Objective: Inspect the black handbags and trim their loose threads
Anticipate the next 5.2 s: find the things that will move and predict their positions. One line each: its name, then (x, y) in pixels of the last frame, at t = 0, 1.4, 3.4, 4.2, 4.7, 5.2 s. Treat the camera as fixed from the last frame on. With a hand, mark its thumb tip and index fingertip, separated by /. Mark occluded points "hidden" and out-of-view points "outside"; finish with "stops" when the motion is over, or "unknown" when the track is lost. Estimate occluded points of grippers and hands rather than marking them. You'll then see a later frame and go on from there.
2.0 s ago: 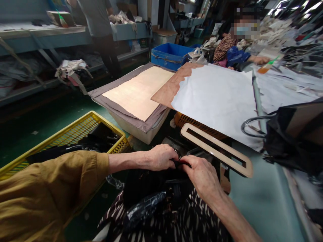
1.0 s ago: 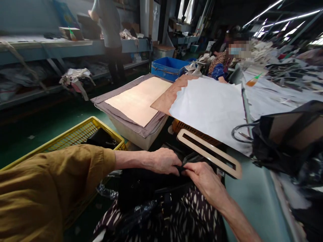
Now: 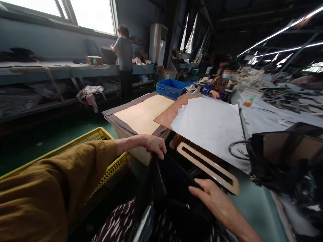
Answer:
black handbag: (174, 195) (172, 204) (171, 174) (183, 181) (168, 201) (171, 201)
left hand: (163, 160)/(158, 158) (174, 178)/(166, 174) unknown
right hand: (191, 188)/(192, 195) (193, 190)/(186, 185) (200, 196)/(212, 206) unknown

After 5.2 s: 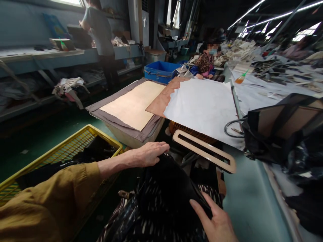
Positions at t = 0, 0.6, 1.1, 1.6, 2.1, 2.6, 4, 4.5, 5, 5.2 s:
black handbag: (172, 194) (169, 190) (186, 182) (185, 188) (177, 192) (175, 192) (176, 195) (173, 195) (171, 192) (168, 186)
left hand: (156, 158)/(166, 156) (162, 161)/(161, 160) unknown
right hand: (193, 202)/(196, 191) (193, 195)/(193, 187) (204, 195)/(204, 196) (201, 195)/(202, 197) (200, 189)/(195, 188) (198, 182)/(196, 183) (192, 177)/(188, 178) (189, 175)/(186, 178) (187, 171)/(186, 175) (186, 171)/(187, 177)

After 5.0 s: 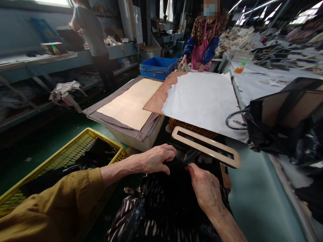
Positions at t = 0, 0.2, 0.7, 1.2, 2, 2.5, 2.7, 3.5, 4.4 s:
black handbag: (172, 194) (168, 187) (169, 187) (168, 190) (164, 190) (161, 189) (160, 190) (173, 189) (166, 191)
left hand: (169, 174)/(169, 163) (154, 163)/(169, 148) (155, 157)/(166, 157) (159, 156)/(166, 159) (162, 157)/(168, 160) (164, 159)/(168, 162) (161, 164)/(168, 155) (160, 181)/(160, 152) (146, 164)/(158, 156)
right hand: (188, 170)/(188, 174) (187, 170)/(189, 175) (190, 170)/(191, 173) (190, 171)/(187, 163) (183, 167)/(184, 170) (174, 161)/(171, 160) (171, 158)/(170, 160) (170, 153)/(169, 157) (180, 176)/(181, 177)

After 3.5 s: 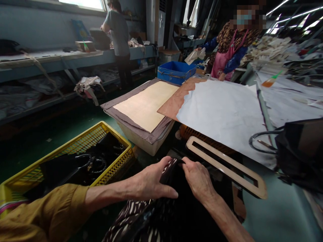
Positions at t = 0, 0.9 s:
black handbag: (184, 205) (178, 205)
left hand: (176, 195)/(176, 162) (159, 171)/(171, 165)
right hand: (184, 164)/(183, 168) (194, 192)/(194, 193)

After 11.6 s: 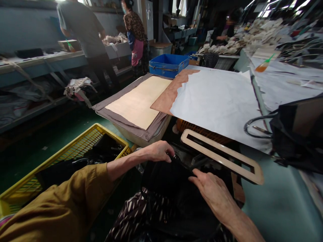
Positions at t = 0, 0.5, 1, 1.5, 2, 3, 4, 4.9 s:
black handbag: (176, 194) (176, 193) (176, 192) (177, 195) (177, 194) (171, 191) (172, 195) (163, 181)
left hand: (169, 162)/(175, 158) (174, 161)/(176, 161) (175, 163)/(177, 163) (175, 164)/(176, 165) (176, 168)/(177, 169) (174, 160)/(176, 163) (174, 169)/(174, 168) (161, 151)/(158, 151)
right hand: (192, 177)/(193, 182) (191, 176)/(200, 186) (192, 177)/(202, 186) (192, 175)/(201, 189) (193, 177)/(188, 183) (179, 165)/(175, 170) (178, 168)/(176, 176) (191, 185)/(185, 170)

